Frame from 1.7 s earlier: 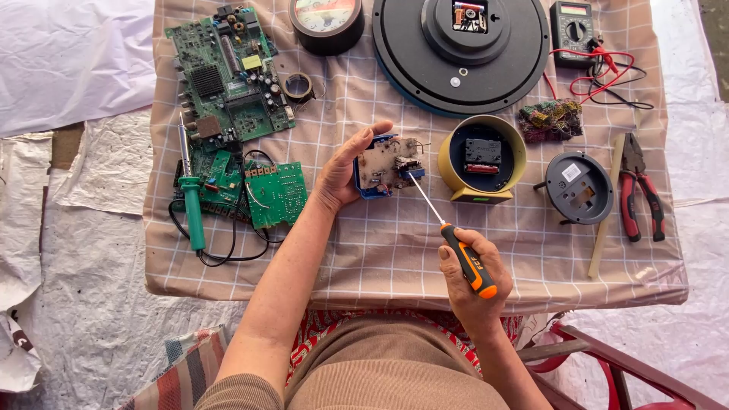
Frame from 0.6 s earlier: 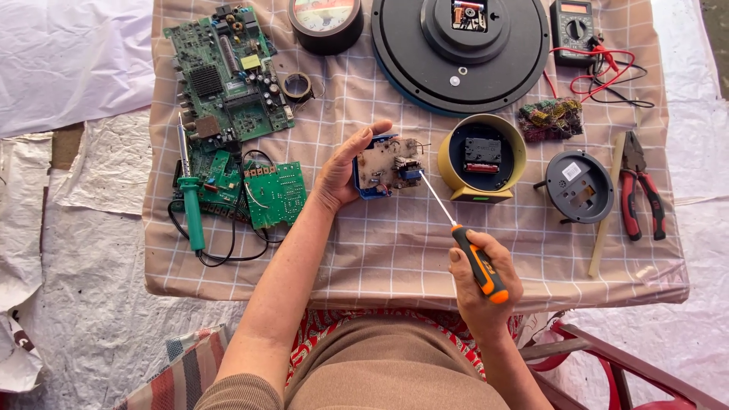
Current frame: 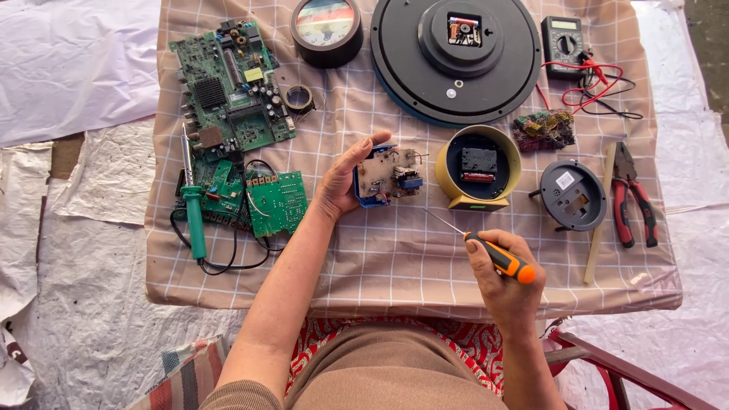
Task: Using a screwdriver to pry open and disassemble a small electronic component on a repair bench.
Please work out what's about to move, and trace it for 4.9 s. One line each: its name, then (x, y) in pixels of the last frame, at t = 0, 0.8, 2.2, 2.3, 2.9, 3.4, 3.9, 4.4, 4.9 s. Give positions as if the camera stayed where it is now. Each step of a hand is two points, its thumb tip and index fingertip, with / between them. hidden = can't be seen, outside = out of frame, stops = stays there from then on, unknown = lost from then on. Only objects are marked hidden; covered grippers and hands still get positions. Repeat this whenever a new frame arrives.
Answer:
orange and black screwdriver: (483, 247) (493, 232) (511, 146) (511, 146) (503, 133) (498, 128) stops
small beige circuit board in blue casing: (388, 174) (403, 187) (403, 161) (400, 162) (396, 152) stops
left hand: (370, 144)/(387, 137) (394, 160)/(406, 152) (393, 124)/(399, 122) (389, 126)/(397, 124) (380, 115)/(394, 112) stops
right hand: (473, 245)/(481, 238) (452, 216)/(445, 224) (490, 139)/(467, 152) (488, 139)/(465, 153) (481, 129)/(457, 145) (473, 125)/(451, 141) stops

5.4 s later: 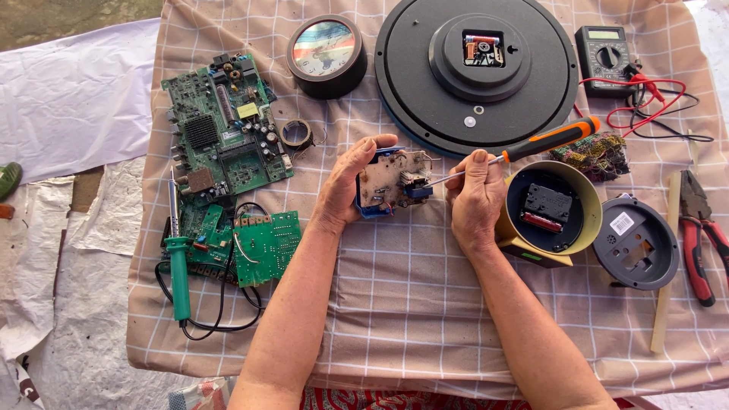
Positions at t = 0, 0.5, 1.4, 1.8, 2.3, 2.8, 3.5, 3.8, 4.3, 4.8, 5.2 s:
orange and black screwdriver: (511, 154) (512, 155) (509, 154) (513, 153) (514, 152) (515, 150) (523, 153) (512, 153) (523, 154) (527, 156) (537, 168)
small beige circuit board in blue casing: (394, 181) (395, 181) (392, 180) (393, 181) (393, 181) (395, 179) (396, 181) (395, 179) (396, 180) (394, 180) (385, 168)
left hand: (372, 144)/(394, 140) (372, 145)/(393, 140) (370, 145)/(392, 140) (371, 143)/(392, 138) (371, 144)/(394, 139) (371, 143)/(393, 138) (372, 143)/(393, 138) (372, 142)/(394, 138) (372, 142)/(394, 138) (373, 144)/(390, 135) (349, 133)/(374, 125)
right hand: (484, 151)/(460, 169) (483, 151)/(459, 171) (476, 151)/(454, 171) (486, 149)/(462, 168) (486, 148)/(462, 169) (487, 148)/(463, 168) (493, 149)/(469, 167) (479, 151)/(457, 172) (491, 150)/(468, 169) (497, 150)/(471, 167) (495, 152)/(474, 164)

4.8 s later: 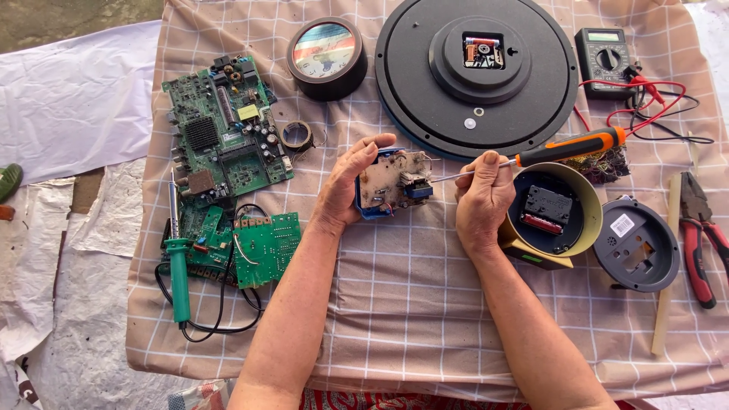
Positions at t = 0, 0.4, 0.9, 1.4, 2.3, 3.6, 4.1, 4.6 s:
orange and black screwdriver: (527, 158) (537, 171) (490, 203) (469, 225) (449, 232) (448, 238) (445, 238) (441, 239)
small beige circuit board in blue casing: (394, 182) (385, 170) (381, 164) (386, 154) stops
left hand: (373, 146)/(390, 138) (349, 136)/(374, 128) (346, 135)/(359, 129) (347, 131)/(360, 121) stops
right hand: (497, 152)/(471, 169) (495, 155)/(474, 166) (454, 165)/(456, 161) (449, 177)/(449, 177) (425, 186)/(429, 192) (425, 187)/(430, 199) (421, 190)/(426, 203) (415, 192)/(423, 204)

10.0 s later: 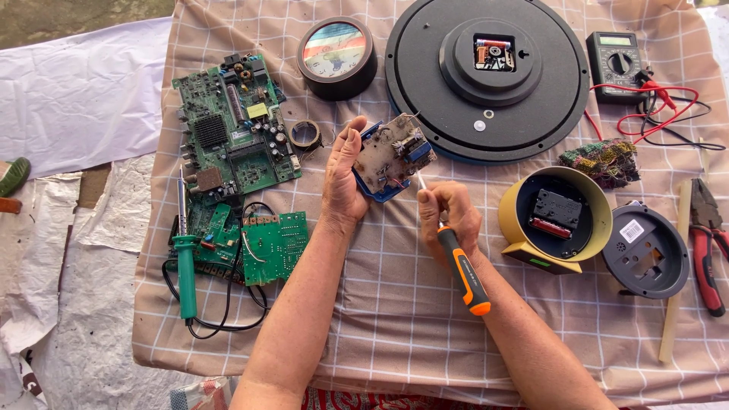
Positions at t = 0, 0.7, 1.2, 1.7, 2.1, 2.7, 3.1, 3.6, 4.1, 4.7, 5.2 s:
orange and black screwdriver: (450, 240) (464, 226) (447, 238) (441, 242) stops
left hand: (354, 133)/(361, 120) (368, 136)/(372, 120) (367, 137)/(371, 122) (367, 138)/(372, 123) (371, 139)/(375, 124) stops
right hand: (426, 191)/(429, 200) (436, 179)/(433, 190) (416, 193)/(423, 197) stops

